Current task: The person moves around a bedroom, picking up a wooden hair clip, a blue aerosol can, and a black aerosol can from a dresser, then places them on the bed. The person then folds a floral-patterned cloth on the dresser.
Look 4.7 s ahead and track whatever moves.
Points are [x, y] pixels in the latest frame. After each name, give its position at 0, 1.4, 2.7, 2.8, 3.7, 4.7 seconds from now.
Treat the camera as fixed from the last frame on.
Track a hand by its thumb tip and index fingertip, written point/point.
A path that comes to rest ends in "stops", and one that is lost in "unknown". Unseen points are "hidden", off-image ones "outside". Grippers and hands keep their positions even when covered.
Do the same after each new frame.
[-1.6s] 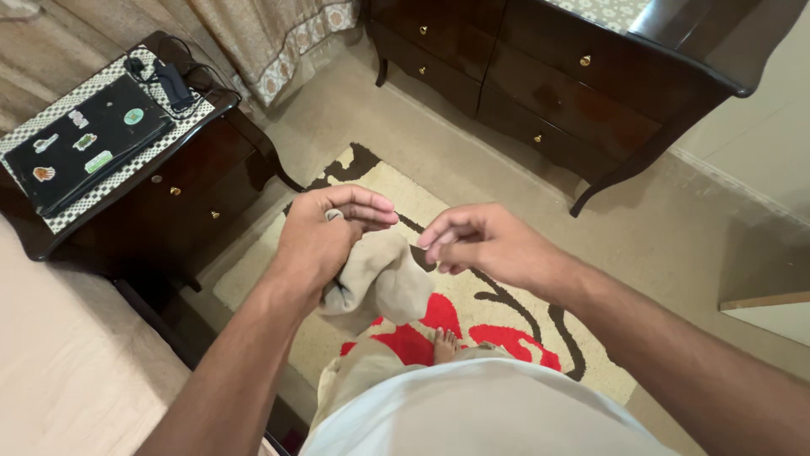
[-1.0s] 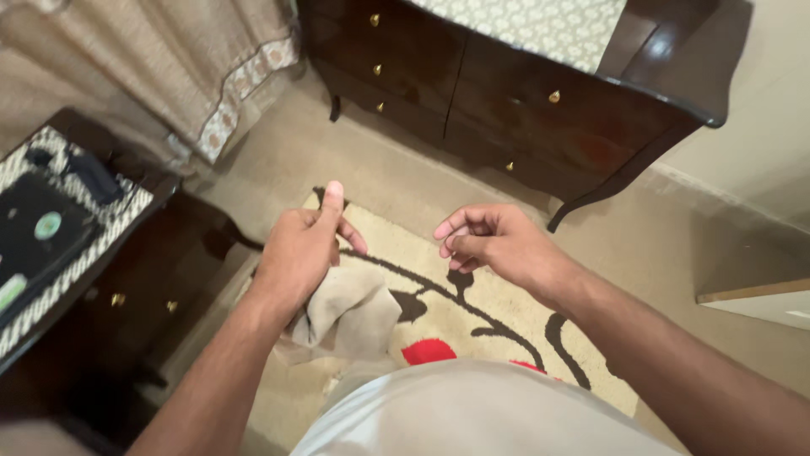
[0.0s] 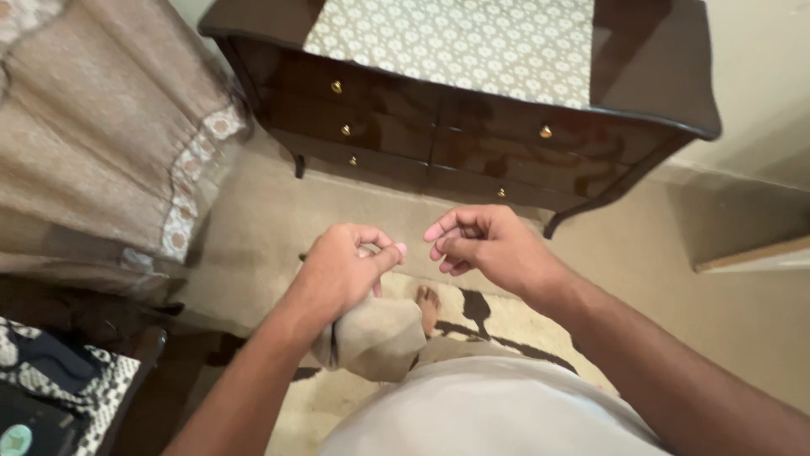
floral-patterned cloth: [458, 35] [458, 35] [458, 35] [458, 35] [450, 111] [453, 105]
beige dusting rag: [373, 337] [401, 101] [325, 145] [316, 142] stops
left hand: [401, 253]/[393, 263] [431, 60]/[426, 71] [372, 129]/[366, 110] [371, 139]/[364, 112] [371, 142]/[363, 151] [372, 148]/[370, 153]
right hand: [442, 245]/[429, 242] [478, 83]/[471, 84] [515, 166]/[531, 147] [520, 179]/[534, 151] [539, 202]/[541, 160] [544, 201]/[553, 165]

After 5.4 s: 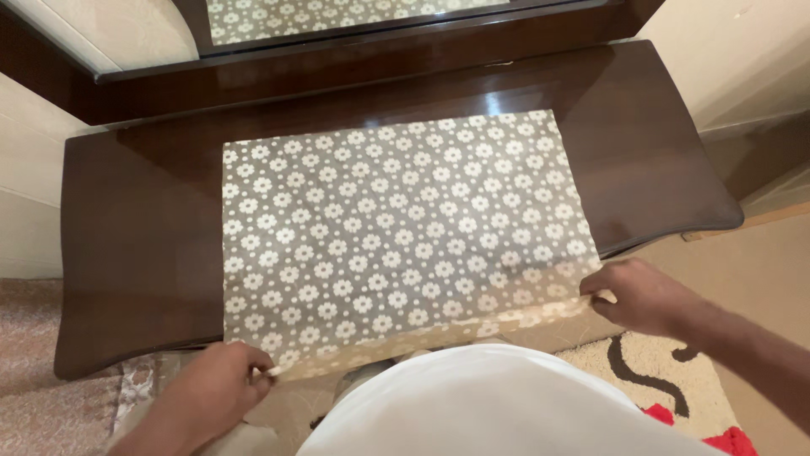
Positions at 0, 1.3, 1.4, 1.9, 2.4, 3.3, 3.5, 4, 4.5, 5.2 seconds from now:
floral-patterned cloth: [402, 241] [394, 231] [397, 225] [380, 222] [381, 208] [332, 208] [318, 206] [291, 211] [274, 206] [283, 199]
beige dusting rag: [234, 437] [241, 237] [228, 237] [271, 281] [262, 282] [259, 295] [222, 314] [211, 326] [208, 337] [217, 336]
left hand: [275, 379]/[270, 368] [282, 178]/[250, 171] [301, 188]/[272, 177] [368, 273]/[360, 268] [361, 285]/[360, 278] [342, 297]/[359, 271] [303, 312]/[318, 277] [289, 337]/[308, 284] [299, 311]/[294, 274] [298, 313]/[300, 281]
right hand: [590, 304]/[580, 290] [547, 167]/[566, 150] [547, 181]/[575, 155] [557, 249]/[576, 270] [526, 240]/[525, 244] [374, 119]/[379, 116] [316, 137]/[322, 130] [217, 223]/[222, 210] [344, 225]/[346, 208] [342, 268]/[340, 250]

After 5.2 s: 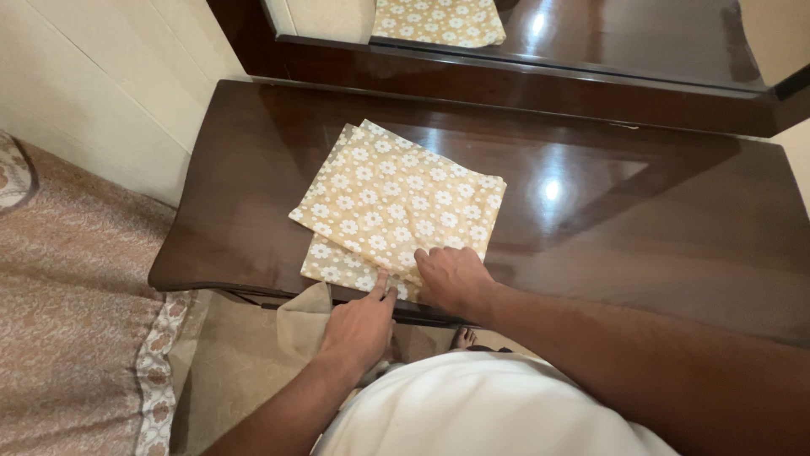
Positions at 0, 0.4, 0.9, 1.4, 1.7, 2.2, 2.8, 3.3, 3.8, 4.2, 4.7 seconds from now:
floral-patterned cloth: [399, 209] [403, 211] [395, 218] [394, 228] [390, 231] [399, 242] [442, 269] [435, 276] [429, 278] [420, 271] [437, 247]
beige dusting rag: [305, 322] [302, 320] [295, 314] [355, 364] [349, 346] [351, 352] [367, 357] [351, 365] [343, 359] [342, 342] [354, 318]
left hand: [382, 323]/[389, 291] [377, 322]/[387, 287] [379, 313]/[382, 291] [370, 310]/[363, 294] [355, 290]/[339, 291] [371, 297]/[367, 287] [379, 304]/[345, 303] [369, 303]/[353, 317] [357, 295]/[350, 318] [359, 278]/[353, 286] [374, 246]/[369, 249]
right hand: [432, 290]/[435, 272] [449, 290]/[435, 276] [465, 310]/[449, 293] [439, 295]/[445, 289] [467, 264]/[481, 276] [471, 279]/[473, 277] [515, 302]/[517, 290] [503, 299]/[506, 295] [499, 303]/[497, 297] [496, 281]/[492, 281] [518, 259]/[514, 260]

